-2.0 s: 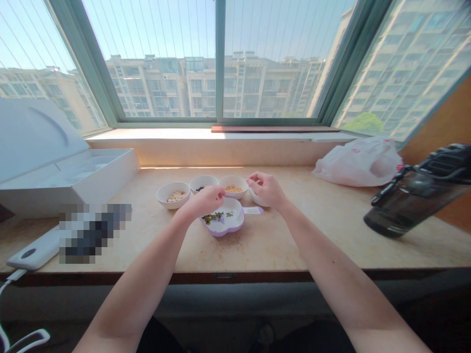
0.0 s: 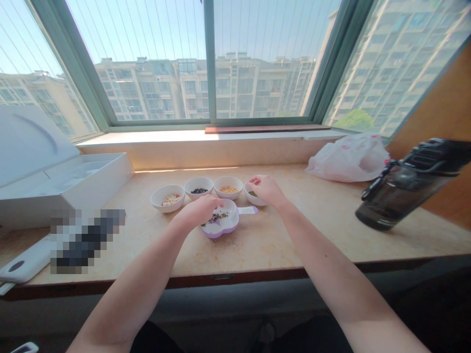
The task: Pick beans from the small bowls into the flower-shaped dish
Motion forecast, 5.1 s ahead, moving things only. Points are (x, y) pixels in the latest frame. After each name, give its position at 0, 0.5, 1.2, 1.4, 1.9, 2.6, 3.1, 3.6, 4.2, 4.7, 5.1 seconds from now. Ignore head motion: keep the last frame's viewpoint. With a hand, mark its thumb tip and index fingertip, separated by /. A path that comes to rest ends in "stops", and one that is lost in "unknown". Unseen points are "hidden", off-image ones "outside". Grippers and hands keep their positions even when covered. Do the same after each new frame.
pinch of small green beans: hidden (213, 186) (217, 188) (225, 192) (228, 192) (228, 193) (228, 189) (228, 192) (228, 193) (228, 193) (241, 181)
left hand: (212, 212)/(222, 212) (225, 189)/(223, 176) (226, 187)/(223, 177) (229, 191)/(226, 181) (231, 193)/(228, 186) (232, 194)/(229, 187) (232, 192)/(229, 186) (233, 191)/(227, 185) (231, 191)/(225, 185) (233, 191)/(225, 184) (223, 194)/(223, 191)
right hand: (250, 186)/(249, 186) (249, 186)/(248, 185) (235, 186)/(233, 186) (229, 197)/(227, 193) (228, 194)/(230, 198) (232, 186)/(236, 199) (232, 192)/(228, 188) (228, 201)/(223, 194) (232, 195)/(224, 194) (228, 195)/(227, 196) (240, 181)/(239, 186)

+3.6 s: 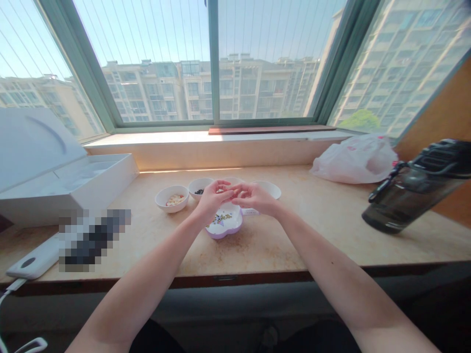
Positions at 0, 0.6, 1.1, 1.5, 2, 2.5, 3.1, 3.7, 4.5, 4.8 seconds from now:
pinch of small green beans: (233, 193) (232, 193) (233, 194) (245, 182) (261, 183) hidden hidden hidden hidden hidden
left hand: (237, 192)/(231, 186) (236, 192)/(229, 186) (237, 192)/(230, 185) (227, 195)/(227, 192) (216, 222)/(218, 222) (217, 215)/(222, 221) (215, 217)/(224, 218) (228, 191)/(222, 186) (231, 191)/(227, 185) (235, 194)/(229, 189)
right hand: (232, 202)/(227, 195) (236, 196)/(229, 195) (232, 196)/(231, 196) (245, 181)/(243, 187) (262, 188)/(259, 189) (256, 188)/(255, 189) (252, 189)/(251, 190) (251, 187)/(250, 188) (242, 185)/(239, 185) (233, 198)/(231, 194)

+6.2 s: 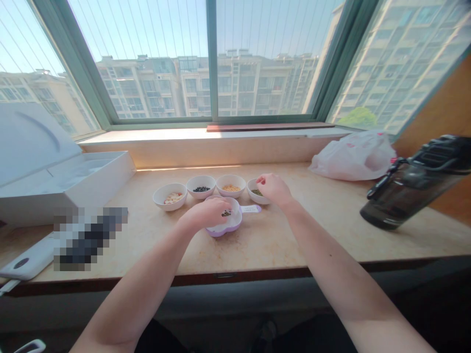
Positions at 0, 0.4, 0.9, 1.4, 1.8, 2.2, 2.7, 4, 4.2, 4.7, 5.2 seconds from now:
right hand: (261, 185)/(256, 186) (254, 186)/(252, 186) (251, 186)/(251, 187) (251, 186)/(250, 188) (250, 185)/(249, 188) (249, 184)/(249, 186) (246, 182)/(245, 184) (255, 178)/(253, 182) (262, 179)/(259, 179) (260, 181)/(257, 179) (255, 180)/(253, 179)

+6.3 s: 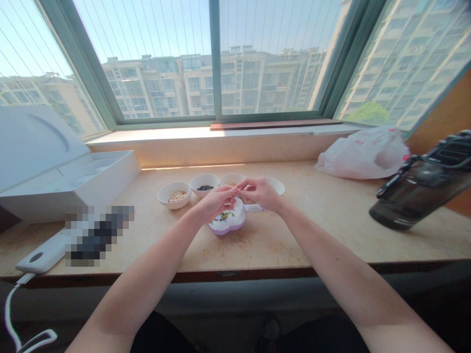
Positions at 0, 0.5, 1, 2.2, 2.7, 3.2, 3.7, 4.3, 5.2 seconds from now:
left hand: (242, 189)/(237, 196) (235, 199)/(236, 200) (226, 209)/(225, 214) (237, 184)/(233, 189) (242, 191)/(240, 192) (231, 206)/(232, 212) (232, 212)/(230, 213) (233, 190)/(229, 193) (242, 196)/(236, 199)
right hand: (234, 193)/(234, 193) (247, 177)/(246, 180) (264, 173)/(264, 178) (242, 182)/(242, 183) (234, 192)/(235, 192) (252, 172)/(254, 180) (260, 175)/(260, 178) (259, 174)/(258, 177) (235, 195)/(234, 194)

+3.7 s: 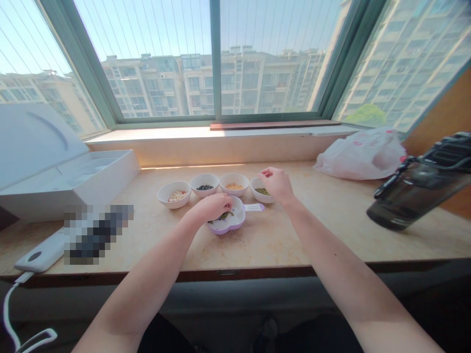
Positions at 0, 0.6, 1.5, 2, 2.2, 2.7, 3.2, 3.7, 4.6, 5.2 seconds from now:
left hand: (232, 211)/(230, 213) (233, 190)/(229, 193) (242, 196)/(236, 199) (241, 192)/(237, 196) (240, 195)/(244, 192) (232, 216)/(235, 218) (235, 210)/(231, 215) (239, 187)/(231, 196) (244, 193)/(236, 197) (243, 192)/(236, 198)
right hand: (260, 175)/(260, 178) (259, 174)/(258, 177) (235, 195)/(234, 194) (237, 191)/(237, 192) (240, 183)/(241, 188) (266, 167)/(265, 171) (266, 173)/(265, 176) (263, 178)/(260, 177) (237, 195)/(236, 193) (236, 192)/(239, 194)

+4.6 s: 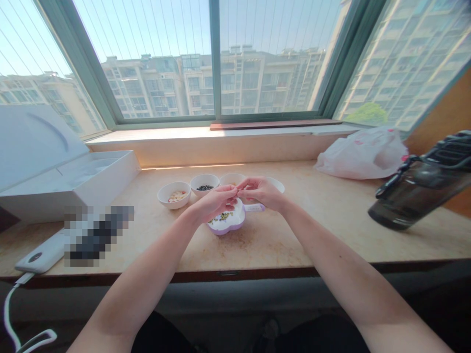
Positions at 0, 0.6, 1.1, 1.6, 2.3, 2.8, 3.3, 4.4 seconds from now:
left hand: (244, 193)/(236, 197) (243, 192)/(236, 199) (231, 215)/(233, 217) (229, 215)/(233, 216) (234, 210)/(230, 216) (237, 188)/(233, 193) (239, 187)/(233, 193) (228, 213)/(232, 211)
right hand: (236, 195)/(236, 193) (236, 192)/(239, 194) (241, 185)/(242, 191) (242, 182)/(244, 193) (261, 166)/(262, 169) (261, 169)/(261, 170) (242, 184)/(241, 186) (247, 174)/(249, 181)

